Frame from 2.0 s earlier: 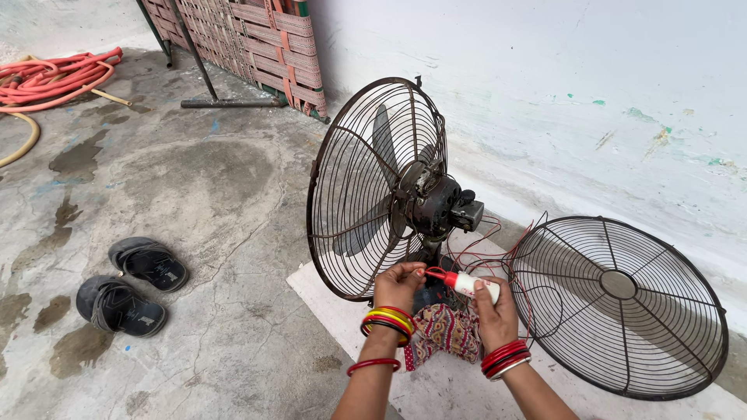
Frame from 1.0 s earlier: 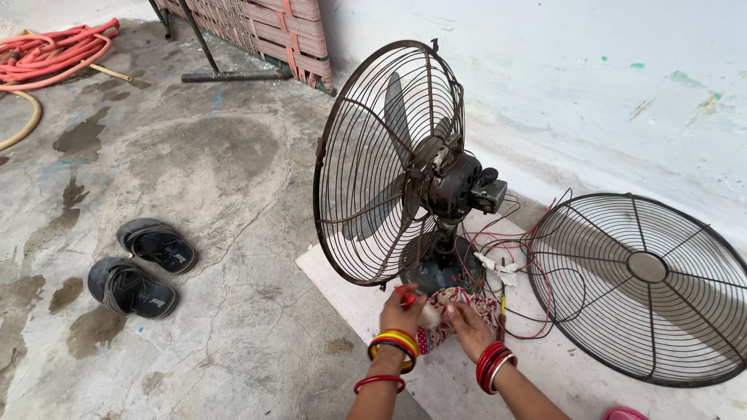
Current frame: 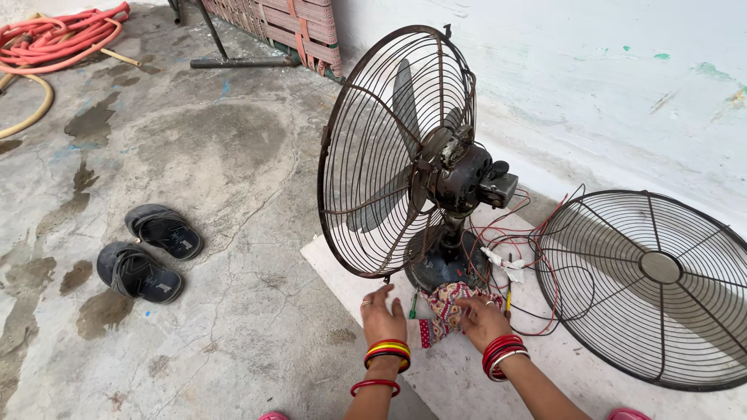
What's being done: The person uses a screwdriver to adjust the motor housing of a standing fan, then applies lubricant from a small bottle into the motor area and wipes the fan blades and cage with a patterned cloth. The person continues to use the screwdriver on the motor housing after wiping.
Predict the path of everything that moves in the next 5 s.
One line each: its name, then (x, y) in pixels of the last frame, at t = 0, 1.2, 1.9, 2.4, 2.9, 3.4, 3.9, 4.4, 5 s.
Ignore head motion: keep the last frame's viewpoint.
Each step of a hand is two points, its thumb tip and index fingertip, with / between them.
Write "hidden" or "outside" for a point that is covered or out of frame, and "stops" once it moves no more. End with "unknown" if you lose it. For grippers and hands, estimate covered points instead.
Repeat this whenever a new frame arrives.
black metal table fan: (437, 169) (437, 169) (437, 169) (410, 172) (414, 167) (411, 161) (416, 156) (411, 155) (391, 166)
red and cream patterned cloth: (453, 308) (461, 267) (461, 237) (422, 170) (426, 185) (465, 198) (479, 204) (467, 201) (412, 201)
left hand: (396, 301)/(390, 286) (436, 247)/(447, 246) (434, 224)/(438, 217) (424, 225)/(408, 210) (421, 233)/(409, 213) (414, 199)/(407, 178) (431, 200)/(414, 164) (424, 205)/(417, 167) (349, 134)/(322, 105)
right hand: (458, 320)/(458, 305) (458, 285)/(470, 248) (452, 259)/(449, 222) (427, 197)/(419, 166) (436, 209)/(423, 175) (454, 124)/(433, 111) (456, 142)/(430, 138) (444, 155)/(423, 144) (421, 181)/(411, 134)

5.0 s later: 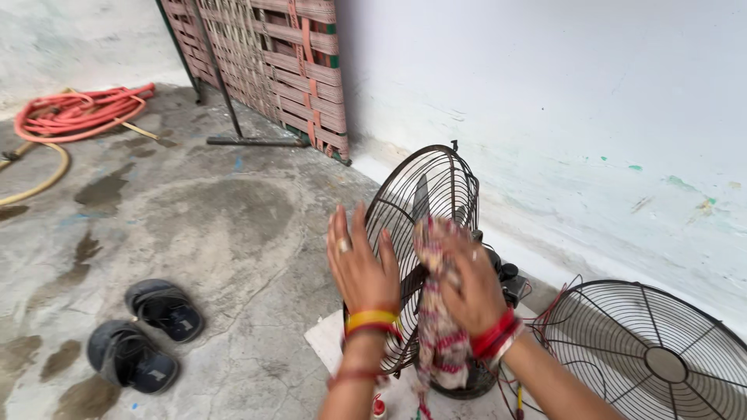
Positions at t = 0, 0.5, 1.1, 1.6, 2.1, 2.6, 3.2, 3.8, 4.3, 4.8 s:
black metal table fan: (418, 262) (444, 247) (452, 253) (463, 236) (407, 248) stops
red and cream patterned cloth: (439, 297) (397, 291) (391, 297) (402, 288) (421, 263) (427, 257) (438, 255) (442, 261) (435, 274) (464, 219)
left hand: (383, 234)/(360, 208) (375, 201)/(376, 192) stops
right hand: (446, 277)/(438, 234) (407, 299)/(395, 276) (404, 261)/(401, 240) (415, 247)/(416, 227) (437, 192)/(426, 168) (438, 193)/(431, 158) (466, 206)/(477, 169) (469, 211)/(472, 169) (448, 230)/(458, 190) (498, 183)/(511, 156)

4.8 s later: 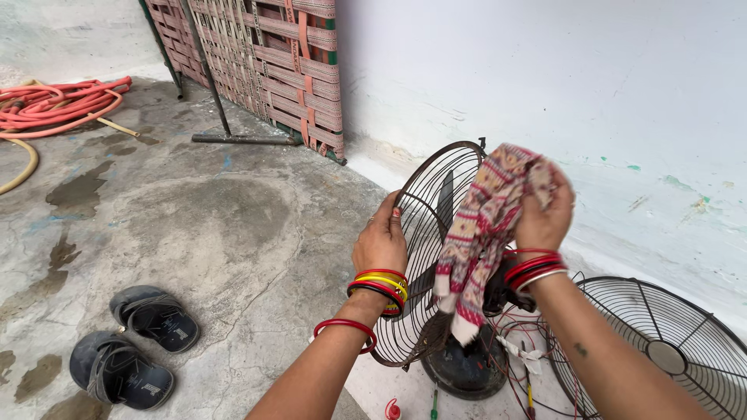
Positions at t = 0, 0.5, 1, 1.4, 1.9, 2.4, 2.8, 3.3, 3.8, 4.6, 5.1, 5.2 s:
black metal table fan: (427, 254) (481, 254) (485, 252) (480, 254) (480, 258) (464, 266) stops
red and cream patterned cloth: (484, 228) (425, 239) (438, 296) (439, 308) (429, 306) (391, 306) (435, 349) (403, 329) (426, 360) (515, 332) (529, 344) (529, 344)
left hand: (395, 211)/(397, 194) (394, 209)/(396, 192) (392, 208)/(394, 192) (392, 207)/(394, 192) (394, 212)/(397, 199) (376, 236)/(395, 235) (375, 247)/(387, 246) (367, 266)/(380, 271) (375, 255)/(331, 237) (523, 386)/(494, 335) (488, 360)/(479, 339) (493, 347)/(486, 331)
right hand: (521, 191)/(534, 164) (415, 241)/(435, 195) (447, 283)/(459, 247) (442, 301)/(460, 250) (439, 302)/(444, 259) (385, 349)/(380, 324) (448, 364)/(440, 324) (398, 363)/(400, 331) (436, 353)/(442, 327) (542, 331)/(516, 314) (566, 350)/(540, 329) (562, 342)/(536, 330)

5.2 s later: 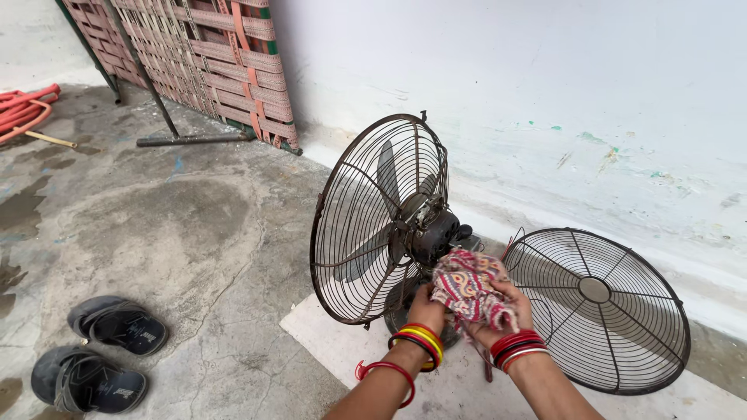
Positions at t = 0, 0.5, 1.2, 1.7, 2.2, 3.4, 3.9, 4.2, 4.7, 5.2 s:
black metal table fan: (413, 230) (413, 230) (416, 217) (409, 218) (420, 215) (420, 214) (422, 213) (424, 213) (426, 216) (421, 218)
red and cream patterned cloth: (472, 288) (468, 287) (472, 215) (438, 207) (464, 232) (446, 219) (456, 233) (461, 237) (469, 281) (445, 288)
left hand: (444, 298)/(439, 286) (457, 268)/(460, 258) (428, 227)/(411, 208) (421, 225)/(416, 206) (419, 222)/(418, 202) (420, 224)/(411, 200) (418, 223)/(412, 199) (419, 221)/(412, 198) (418, 221)/(414, 197) (402, 212)/(404, 188)
right hand: (494, 280)/(474, 275) (482, 282)/(471, 279) (480, 208)/(486, 180) (444, 225)/(431, 194) (471, 219)/(461, 208) (458, 223)/(440, 192) (462, 228)/(458, 206) (471, 235)/(462, 220) (467, 269)/(462, 250) (450, 281)/(445, 263)

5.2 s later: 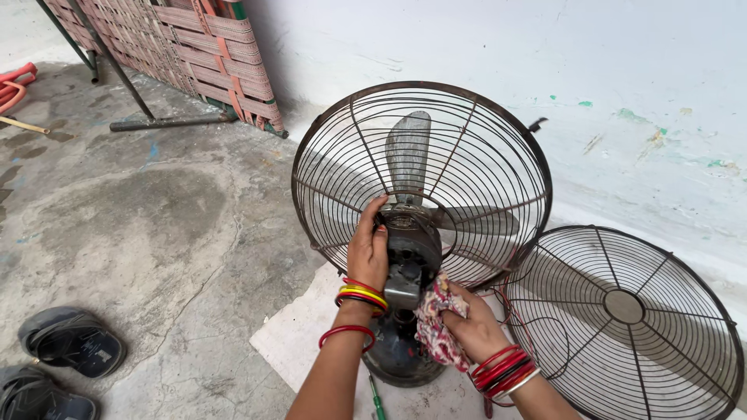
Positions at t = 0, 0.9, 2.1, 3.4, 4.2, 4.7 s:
red and cream patterned cloth: (439, 321) (420, 252) (443, 281) (439, 291) (427, 339) (422, 352)
left hand: (382, 230)/(383, 198) (429, 253)/(373, 209) (430, 257)/(376, 205) (426, 256)/(378, 206) (424, 254)/(376, 208) (418, 249)/(369, 208)
right hand: (444, 314)/(440, 288) (437, 254)/(415, 210) (457, 284)/(446, 249) (450, 296)/(450, 252) (432, 326)/(434, 301) (432, 335)/(435, 314)

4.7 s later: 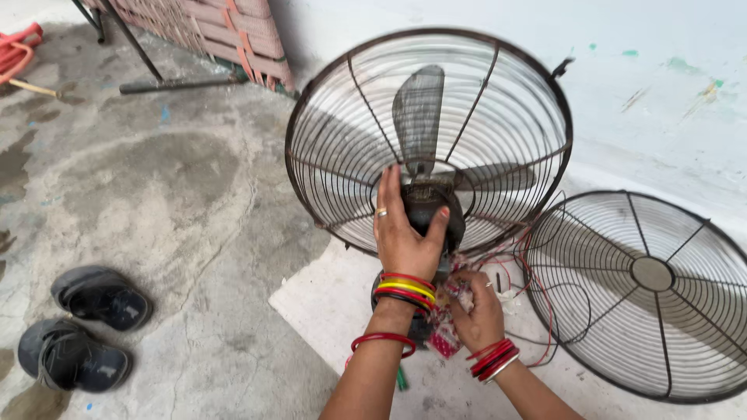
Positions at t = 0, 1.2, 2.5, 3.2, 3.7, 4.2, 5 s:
red and cream patterned cloth: (446, 313) (467, 269) (490, 342) stops
green-handled screwdriver: (402, 378) (402, 378) hidden (408, 315) (468, 247) (459, 245) (466, 244)
left hand: (445, 207)/(392, 163) (408, 202)/(387, 171) (401, 358)/(402, 345) (384, 281)/(378, 277) (397, 254)/(387, 216) (407, 254)/(404, 202) (468, 260)/(406, 203)
right hand: (454, 297)/(457, 276) (472, 252)/(474, 236) (419, 323)/(423, 290) (414, 335)/(405, 299) (488, 256)/(483, 237) (473, 249)/(467, 230) (485, 259)/(477, 236)

